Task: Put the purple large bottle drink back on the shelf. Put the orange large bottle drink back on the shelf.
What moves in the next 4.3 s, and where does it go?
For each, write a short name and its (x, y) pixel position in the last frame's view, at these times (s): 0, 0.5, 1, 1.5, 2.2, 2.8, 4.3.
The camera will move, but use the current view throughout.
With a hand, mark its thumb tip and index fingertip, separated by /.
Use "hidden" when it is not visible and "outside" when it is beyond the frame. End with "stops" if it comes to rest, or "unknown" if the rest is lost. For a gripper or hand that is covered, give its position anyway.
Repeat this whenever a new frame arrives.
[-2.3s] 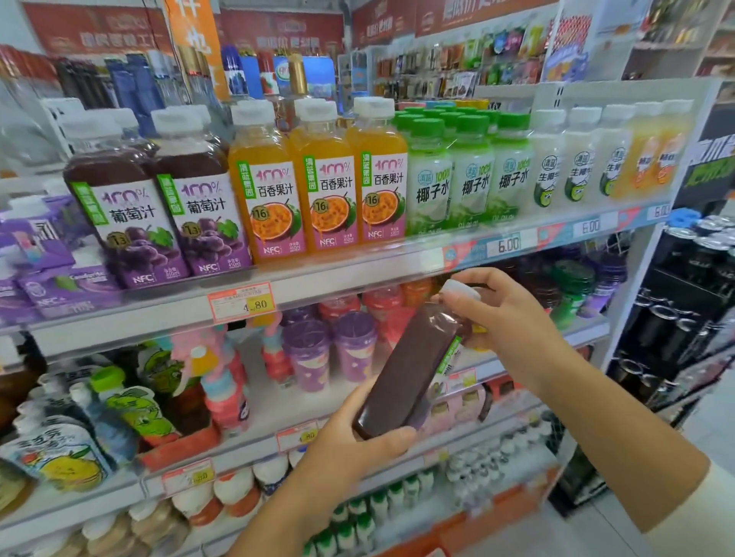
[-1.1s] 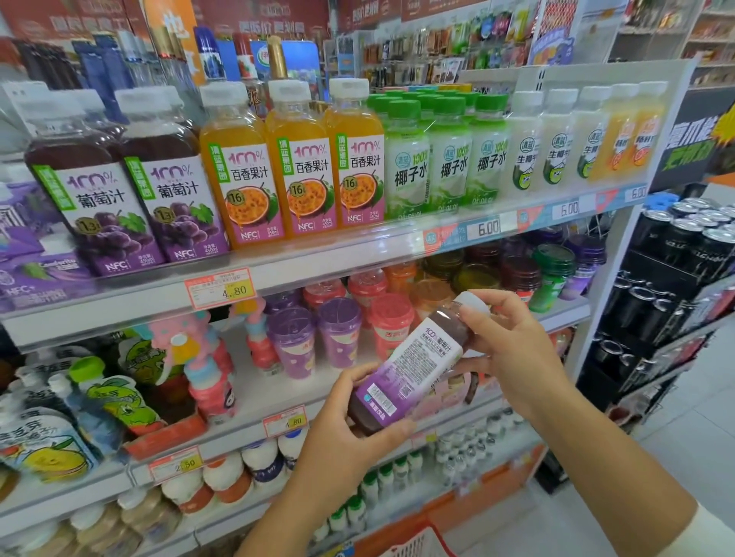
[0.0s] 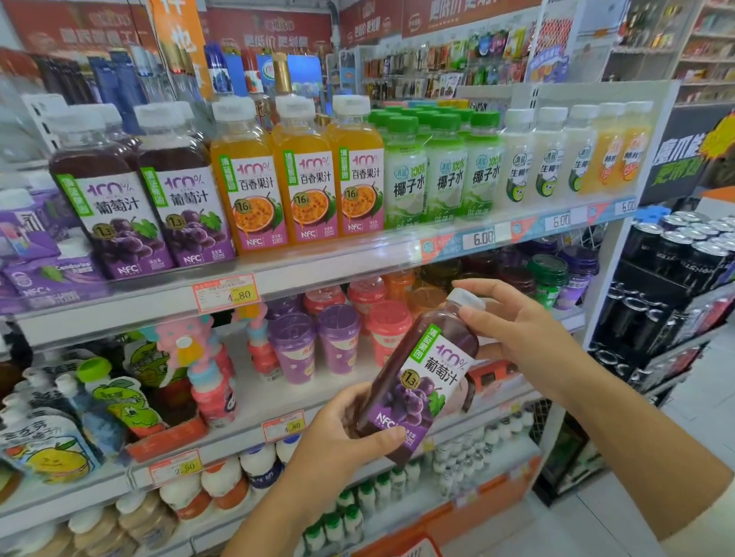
purple grape juice bottle: (423, 377) (348, 177) outside (169, 26) (171, 127) hidden hidden
orange passion fruit juice bottle: (248, 184) (248, 184) (248, 184) (248, 184) (248, 184) (249, 184) (392, 367)
left hand: (407, 439)/(394, 395) (310, 239)/(293, 189) (153, 115)/(157, 80) (124, 114)/(146, 99) (136, 125)/(142, 99) (155, 125)/(160, 95) (392, 402)/(374, 345)
right hand: (459, 309)/(451, 288) (399, 82)/(387, 39) outside outside (171, 109)/(159, 100) (204, 124)/(208, 101) (389, 283)/(396, 277)

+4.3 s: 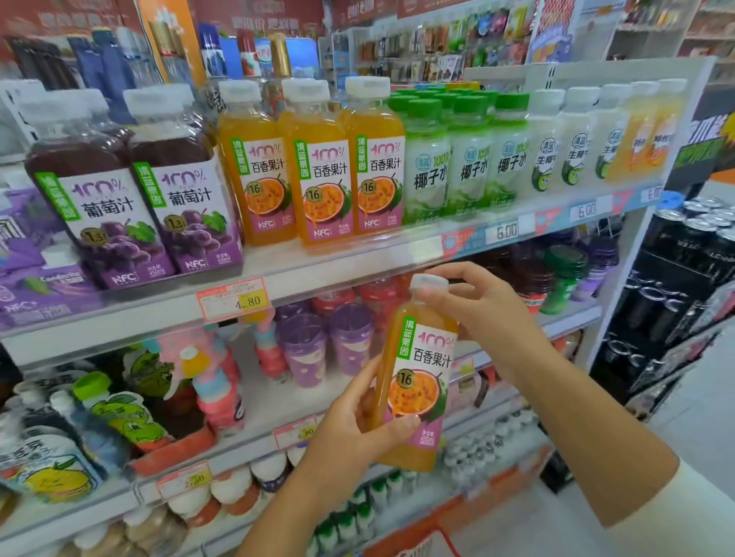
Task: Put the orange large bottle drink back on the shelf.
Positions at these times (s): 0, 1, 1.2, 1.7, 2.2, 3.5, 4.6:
orange passion fruit juice bottle: (418, 377) (437, 384) (431, 390) (438, 394) (431, 394) (258, 148) (254, 181)
left hand: (427, 422)/(399, 355) (430, 438)/(400, 372) (433, 446)/(403, 391) (416, 417)/(406, 384) (438, 458)/(390, 388) (158, 177)/(111, 97) (167, 107)/(166, 80)
right hand: (417, 288)/(423, 279) (475, 310)/(482, 302) (473, 324)/(478, 314) (487, 335)/(493, 327) (483, 339)/(485, 329) (235, 60)/outside (226, 61)/(207, 59)

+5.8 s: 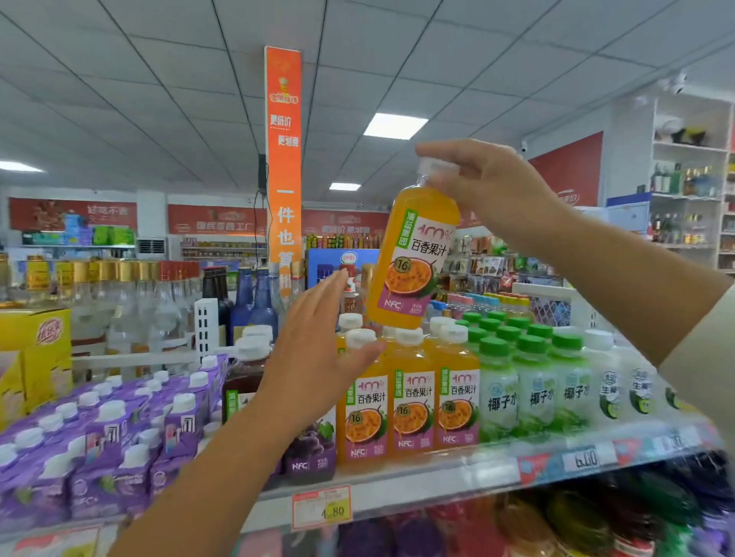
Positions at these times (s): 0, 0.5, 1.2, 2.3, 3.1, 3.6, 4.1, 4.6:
orange passion fruit juice bottle: (416, 247) (486, 474) outside outside outside outside (447, 382) (393, 263)
left hand: (389, 339)/(350, 263) outside/(474, 499) outside outside outside outside (429, 449)/(405, 380) (354, 348)/(365, 312)
right hand: (432, 169)/(414, 143) (497, 368)/(498, 367) (538, 482)/(540, 470) outside/(614, 551) outside (565, 520)/(576, 513) (475, 302)/(465, 278) (411, 206)/(409, 180)

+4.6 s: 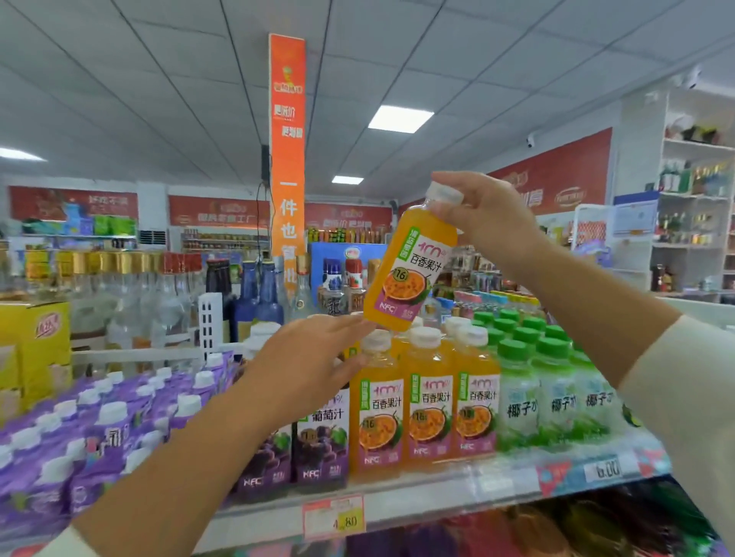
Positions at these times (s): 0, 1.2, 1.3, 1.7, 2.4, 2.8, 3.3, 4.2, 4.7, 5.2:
orange passion fruit juice bottle: (413, 260) (366, 331) (366, 331) hidden hidden hidden hidden hidden hidden hidden
orange passion fruit juice bottle: hidden hidden hidden (365, 316) (460, 357) (484, 496) outside outside outside outside
left hand: (369, 349)/(380, 311) (354, 361)/(374, 326) (355, 359)/(374, 324) (356, 364)/(372, 326) (420, 386)/(408, 339) outside/(467, 514) outside outside outside outside
right hand: (432, 198)/(430, 170) (359, 307)/(345, 305) (369, 318)/(340, 316) (361, 293)/(346, 278) (475, 269)/(471, 261) (499, 396)/(497, 391) (550, 507)/(555, 502) outside outside outside

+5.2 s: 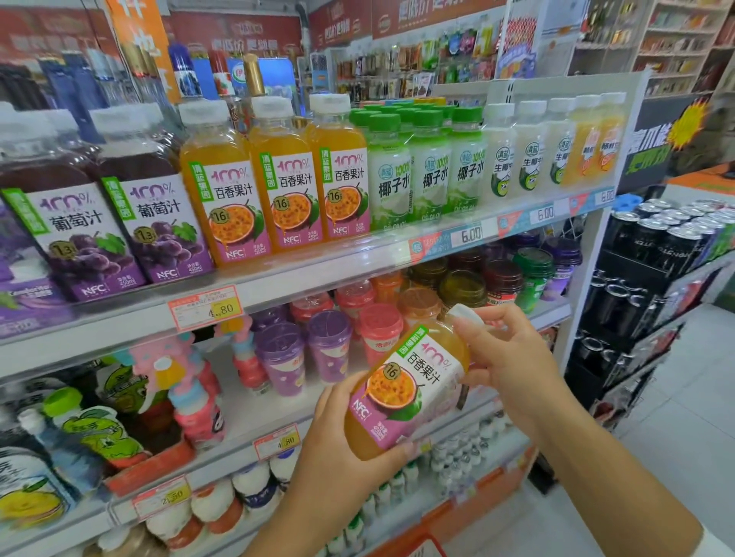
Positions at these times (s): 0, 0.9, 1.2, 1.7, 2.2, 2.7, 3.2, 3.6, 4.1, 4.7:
orange passion fruit juice bottle: (409, 385) (347, 85) outside (207, 47) (208, 120) hidden hidden hidden hidden hidden
orange passion fruit juice bottle: (285, 183) (285, 183) (285, 183) (285, 183) (285, 183) (286, 181) (306, 108) (407, 319) (410, 384) (387, 409)
left hand: (423, 447)/(380, 373) (212, 125)/(217, 91) (162, 100)/(173, 73) (196, 91)/(216, 81) (197, 95)/(215, 77) (200, 100)/(218, 91) (238, 84)/(239, 58) (448, 362)/(409, 325) (436, 422)/(409, 387) (392, 449)/(368, 402)
right hand: (455, 316)/(464, 317) outside outside outside (211, 116)/(193, 98) (259, 122)/(246, 102) outside (409, 230)/(421, 224) (414, 302)/(418, 301) (397, 337)/(408, 333)

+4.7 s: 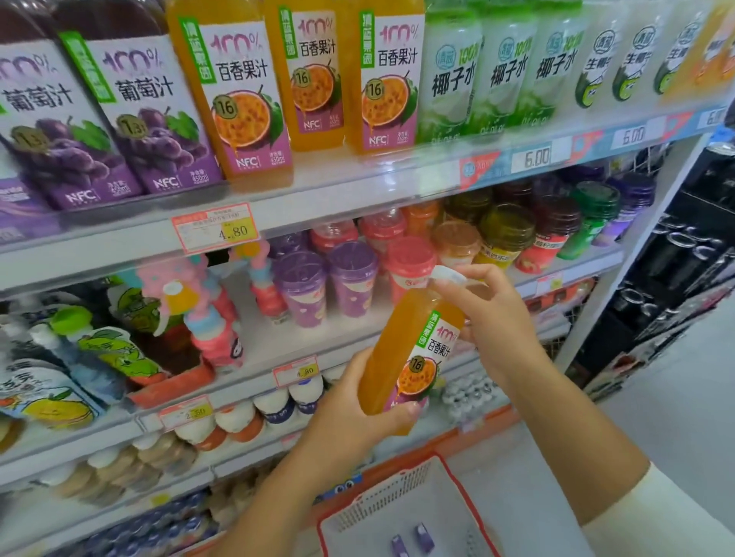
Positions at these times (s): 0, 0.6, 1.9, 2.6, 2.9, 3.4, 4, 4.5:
orange passion fruit juice bottle: (416, 354) (423, 320) (442, 292) (351, 17) (310, 20) (313, 61) stops
orange passion fruit juice bottle: (310, 67) (310, 67) (310, 67) (310, 67) (310, 67) (310, 67) (310, 67) outside
left hand: (423, 400)/(399, 347) (444, 369)/(398, 305) (462, 360)/(418, 286) outside outside (249, 28)/outside outside outside
right hand: (437, 278)/(450, 274) (448, 251)/(457, 243) (484, 226)/(485, 213) outside outside outside outside outside

